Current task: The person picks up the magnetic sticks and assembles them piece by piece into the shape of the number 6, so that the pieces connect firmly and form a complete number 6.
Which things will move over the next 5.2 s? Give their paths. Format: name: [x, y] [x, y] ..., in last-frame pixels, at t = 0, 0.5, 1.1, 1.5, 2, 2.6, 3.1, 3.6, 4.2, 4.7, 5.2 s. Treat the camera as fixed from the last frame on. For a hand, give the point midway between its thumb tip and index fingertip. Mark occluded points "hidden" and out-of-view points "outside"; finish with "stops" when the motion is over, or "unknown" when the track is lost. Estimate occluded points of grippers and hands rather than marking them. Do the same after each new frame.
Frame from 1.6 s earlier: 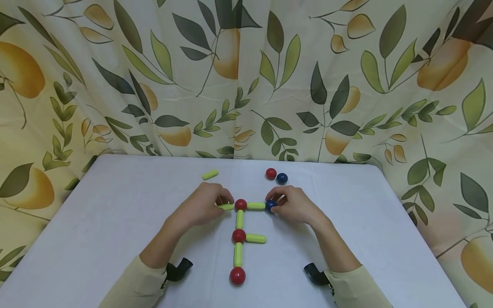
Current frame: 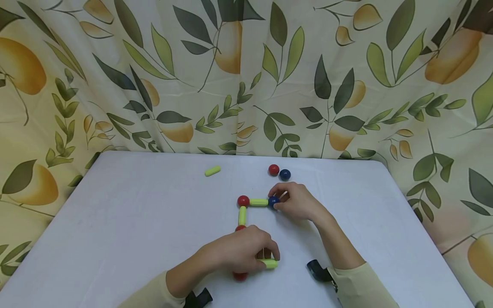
lime green magnetic stick: [267, 264] [264, 273] [262, 274] stops
left hand: [280, 263] [279, 274] [277, 275] [273, 276] [275, 275] [274, 272] [259, 230] [252, 208] [252, 203] stops

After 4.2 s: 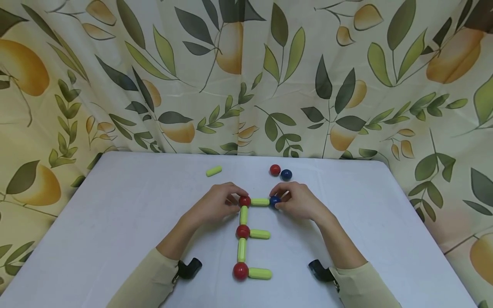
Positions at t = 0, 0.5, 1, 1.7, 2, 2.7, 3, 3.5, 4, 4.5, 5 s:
blue magnetic ball: [287, 175] [287, 175] [287, 175] [287, 175] [287, 175] [286, 177] [288, 180] [295, 194] [283, 224] [280, 230] [277, 233]
right hand: [282, 201] [282, 201] [282, 201] [293, 187] [298, 174] [293, 175] [295, 178] [301, 192] [290, 224] [287, 231] [284, 233]

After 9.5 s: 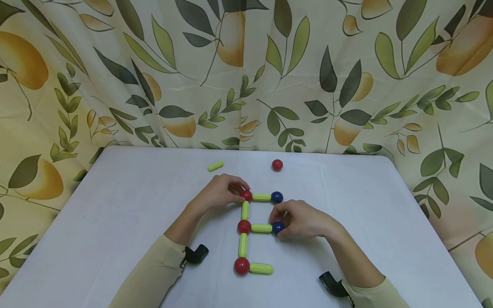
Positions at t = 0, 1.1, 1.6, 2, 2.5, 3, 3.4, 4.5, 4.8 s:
lime green magnetic stick: [216, 166] [216, 166] [216, 166] [216, 166] [216, 166] [216, 166] [218, 167] [228, 180] [233, 187]
left hand: [255, 196] [255, 196] [255, 196] [254, 195] [232, 175] [227, 167] [228, 168] [239, 180] [244, 185]
right hand: [282, 230] [287, 196] [283, 197] stops

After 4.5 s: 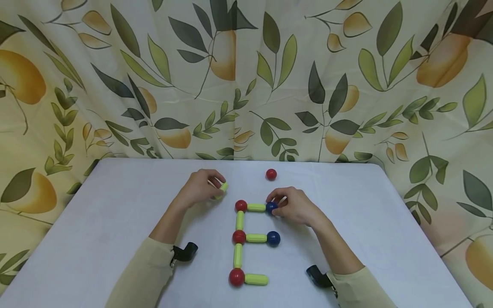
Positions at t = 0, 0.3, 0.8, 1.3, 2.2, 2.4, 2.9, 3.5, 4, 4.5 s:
lime green magnetic stick: [222, 189] [227, 196] [233, 204] [242, 214] [260, 244] [263, 250] [269, 256] [271, 256] stops
left hand: [233, 188] [238, 194] [244, 201] [253, 213] [271, 242] [275, 247] [279, 253] [280, 253] [281, 256] [281, 259]

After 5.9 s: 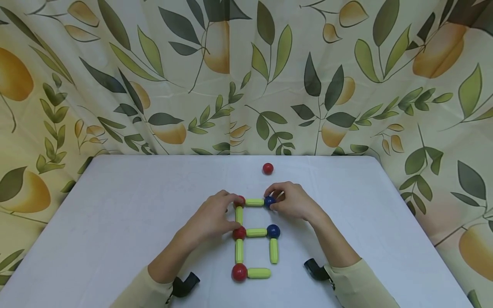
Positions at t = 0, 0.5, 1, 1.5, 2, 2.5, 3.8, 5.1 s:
red magnetic ball: [268, 169] [268, 169] [268, 169] [268, 169] [268, 169] [268, 169] [279, 181] [280, 219]
left hand: [252, 215] [251, 212] [249, 209] [248, 204] stops
right hand: [276, 202] [277, 201] [276, 201] [276, 201] [280, 194] [281, 168] [287, 180] [286, 218]

